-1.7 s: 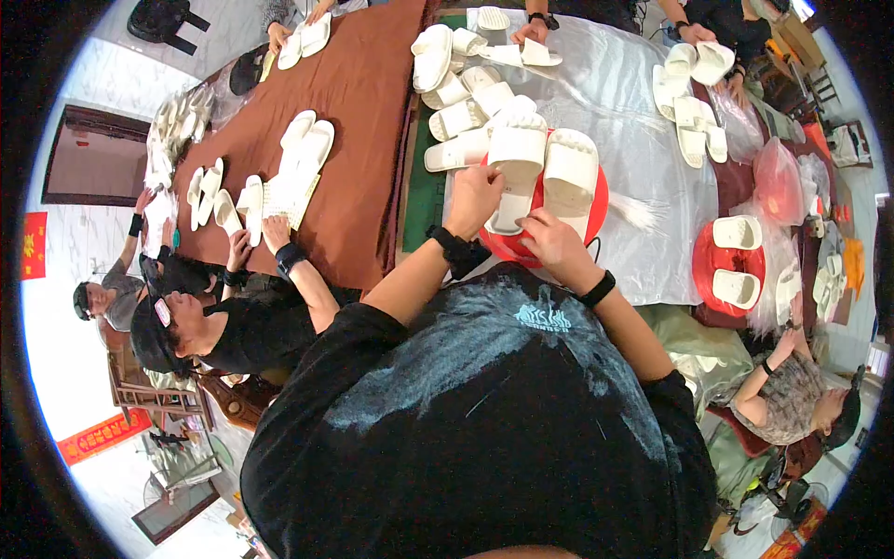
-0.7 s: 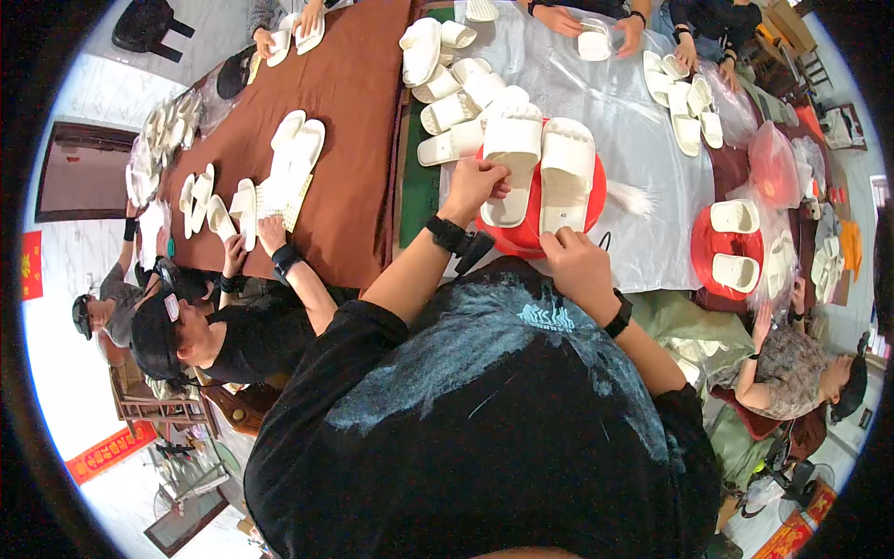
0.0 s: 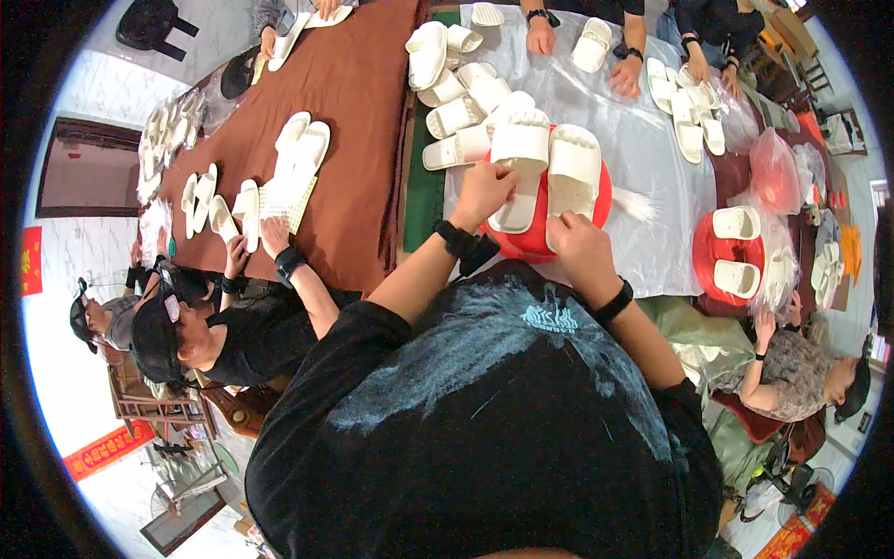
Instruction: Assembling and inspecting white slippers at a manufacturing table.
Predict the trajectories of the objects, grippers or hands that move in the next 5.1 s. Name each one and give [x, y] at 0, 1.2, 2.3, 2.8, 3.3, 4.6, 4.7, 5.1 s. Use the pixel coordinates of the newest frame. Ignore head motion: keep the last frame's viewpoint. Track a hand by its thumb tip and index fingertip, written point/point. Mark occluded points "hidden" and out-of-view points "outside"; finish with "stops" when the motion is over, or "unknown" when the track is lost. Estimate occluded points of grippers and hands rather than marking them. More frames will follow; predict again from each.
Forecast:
white slipper: [518, 170] [520, 193] stops
white slipper: [573, 179] [570, 182] [569, 184] [563, 209] stops
left hand: [516, 176]/[513, 186] [569, 121]/[574, 118] [545, 118]/[545, 118] [535, 132]/[536, 125] [538, 125]/[534, 124] [531, 129]/[534, 131] stops
right hand: [556, 240]/[556, 234] [564, 210]/[565, 205] [570, 204]/[563, 182] [552, 135]/[552, 131] [561, 131]/[559, 133] [552, 137]/[551, 138] stops

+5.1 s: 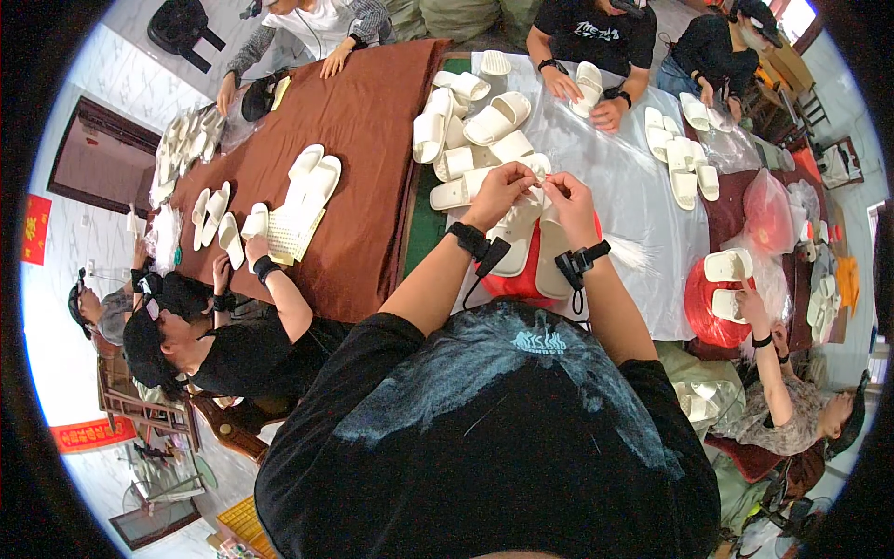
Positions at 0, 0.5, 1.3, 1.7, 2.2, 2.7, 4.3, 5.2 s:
white slipper: [515, 235] [515, 235] [515, 235] [515, 235] [515, 235] [560, 234] [731, 306] [731, 306]
white slipper: [555, 254] [555, 254] [555, 254] [555, 254] [554, 251] [620, 223] [746, 265] [746, 265]
white slipper: [454, 193] [454, 193] [454, 193] [454, 193] [454, 193] [454, 193] [476, 186] [471, 129]
white slipper: hidden hidden hidden hidden hidden hidden [512, 174] [483, 148]
left hand: [531, 180]/[532, 181] [538, 185]/[539, 185] [538, 183]/[538, 184] [531, 176]/[531, 178] [526, 174]/[525, 177] [526, 191]/[522, 195] [480, 196]/[475, 176] [436, 120]/[440, 112]
right hand: [546, 185]/[546, 187] [548, 186]/[547, 187] [547, 182]/[549, 183] [552, 184]/[554, 176] [534, 214]/[537, 177] [583, 222]/[586, 197] [573, 247]/[578, 225] [567, 248]/[574, 226]

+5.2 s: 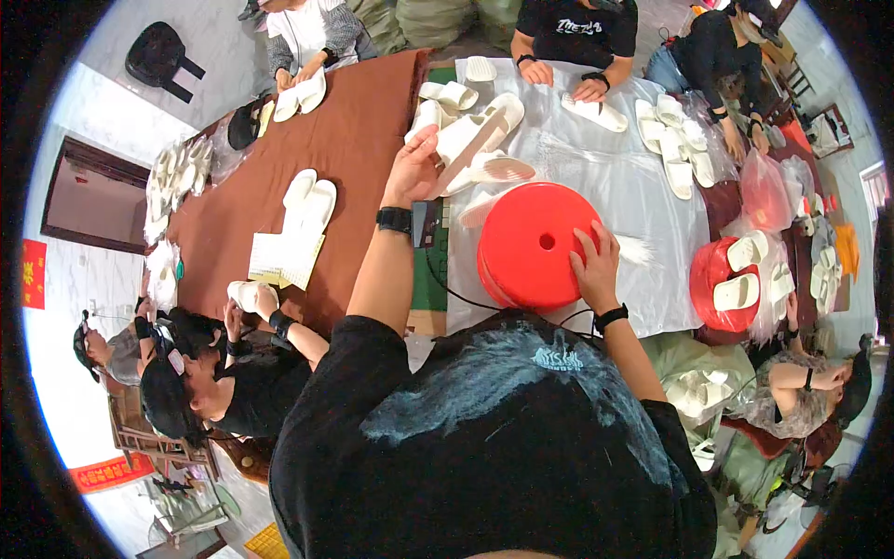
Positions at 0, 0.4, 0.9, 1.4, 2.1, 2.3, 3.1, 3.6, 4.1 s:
white slipper: [469, 145] [537, 196] [560, 235] [506, 228] [506, 210] [512, 225] [513, 239] [515, 250] [507, 259]
white slipper: [482, 162] [546, 185] [559, 221] [574, 228] [576, 244] [577, 248] [568, 246] [572, 247] [590, 254]
left hand: [432, 138]/[435, 129] [484, 185]/[491, 173] [512, 211]/[522, 195] [490, 233]/[479, 208] [521, 250]/[526, 201] [506, 232]/[493, 193] [491, 236]/[490, 210] [537, 185]/[537, 166] [541, 200]/[537, 187]
right hand: [573, 255]/[578, 232] [553, 259]/[583, 211] [584, 245]/[618, 221] [578, 228]/[615, 198] [593, 237]/[612, 206] [593, 237]/[609, 210] [588, 242]/[595, 220] [596, 240]/[603, 225] [597, 254]/[603, 239]

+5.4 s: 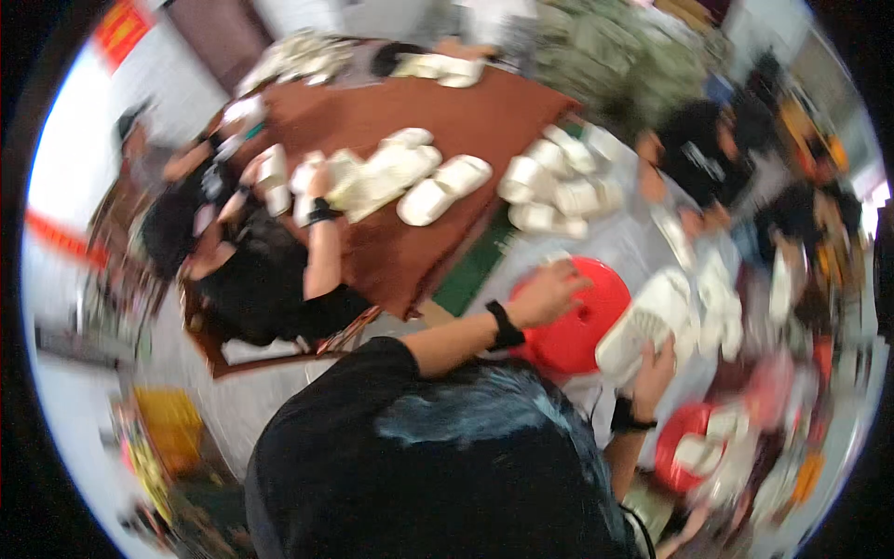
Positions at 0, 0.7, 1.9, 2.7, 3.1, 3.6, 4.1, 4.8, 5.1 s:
white slipper: [643, 328] [673, 409] [732, 394] [732, 394] [732, 394] [732, 394] hidden hidden hidden
white slipper: [662, 333] [677, 421] [741, 391] [741, 391] [741, 391] [741, 391] hidden hidden hidden
white slipper: [444, 189] [444, 189] [444, 189] [444, 189] [444, 189] [444, 189] [444, 181] [480, 166] [548, 216]
white slipper: [444, 196] [444, 196] [444, 196] [444, 196] [444, 196] [444, 196] [446, 187] [482, 176] [557, 221]
left hand: [578, 304]/[589, 283] [563, 309]/[579, 293] [569, 312]/[585, 295] [571, 315]/[585, 298] [581, 319]/[595, 301] [518, 231]/[517, 216] [431, 204]/[432, 192] [455, 201]/[448, 189] [506, 241]/[503, 228]
right hand: [648, 343]/[666, 332] [669, 415]/[670, 421] [611, 319]/[616, 310] [599, 289]/[604, 292] [623, 296]/[628, 295] [653, 314]/[655, 307] [635, 331]/[640, 323] [639, 339]/[647, 332] [607, 290]/[627, 271]

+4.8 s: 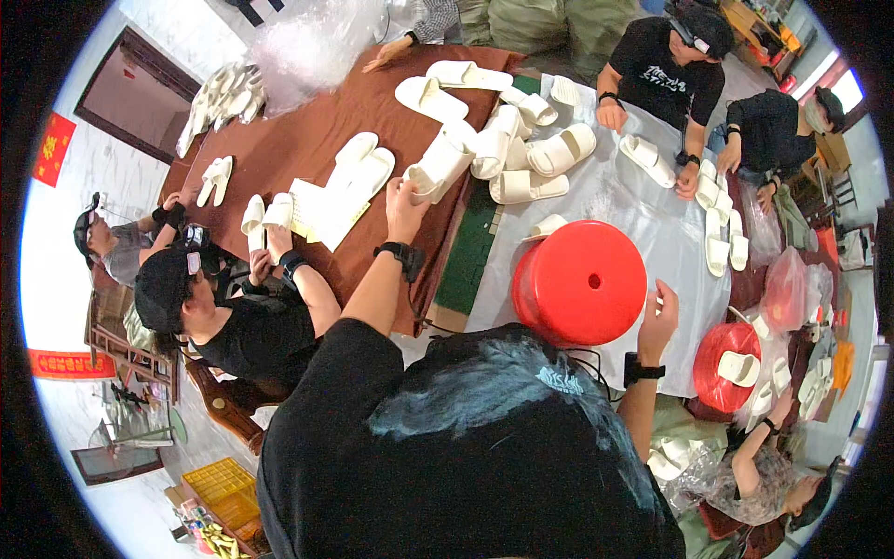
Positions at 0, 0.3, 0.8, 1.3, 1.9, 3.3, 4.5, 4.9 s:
white slipper: [441, 158] [531, 198] [584, 274] [613, 299] stops
white slipper: [447, 168] [543, 202] [664, 289] [671, 319] [561, 286] [569, 289] stops
left hand: [426, 200]/[415, 191] [493, 234]/[487, 222] [550, 286]/[561, 276] [597, 287]/[606, 283] [539, 293]/[538, 244] [591, 285]/[612, 248] [595, 284]/[614, 247] [594, 293]/[613, 251]
right hand: [654, 293]/[660, 283] [612, 258]/[628, 232] [701, 309]/[692, 299] [726, 315]/[716, 304] [619, 264]/[629, 240] [610, 257]/[609, 253] [636, 250]/[634, 251] [663, 247]/[659, 246]

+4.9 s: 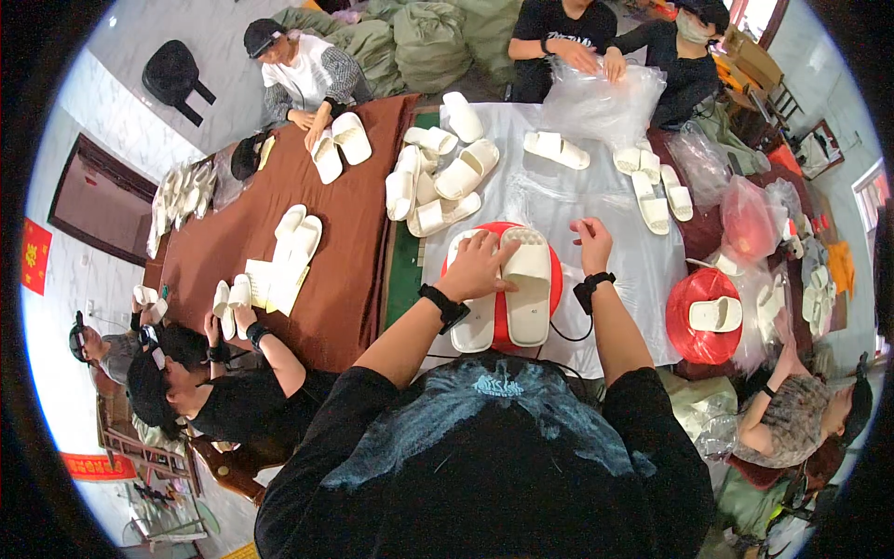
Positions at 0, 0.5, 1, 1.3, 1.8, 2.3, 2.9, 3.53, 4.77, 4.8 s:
thin plastic tie: hidden [569, 227] [567, 233] [564, 228] [483, 133] [428, 222] [440, 298] [437, 295] [471, 295] [470, 294]
left hand: [513, 287]/[518, 241] [558, 233]/[560, 219] [562, 233]/[562, 229] [563, 215]/[559, 214] [479, 126]/[472, 122] [402, 213]/[411, 219] [427, 288]/[428, 293] [432, 289]/[432, 291] [469, 294]/[463, 293] [468, 294]/[462, 293]
right hand: [581, 222]/[577, 222] [577, 231]/[575, 233] [566, 238]/[567, 237] [561, 239]/[563, 239] [561, 247]/[564, 242] [568, 233]/[557, 219] [524, 347]/[519, 343] [522, 362]/[518, 357] [531, 341]/[542, 342] [531, 341]/[541, 342]

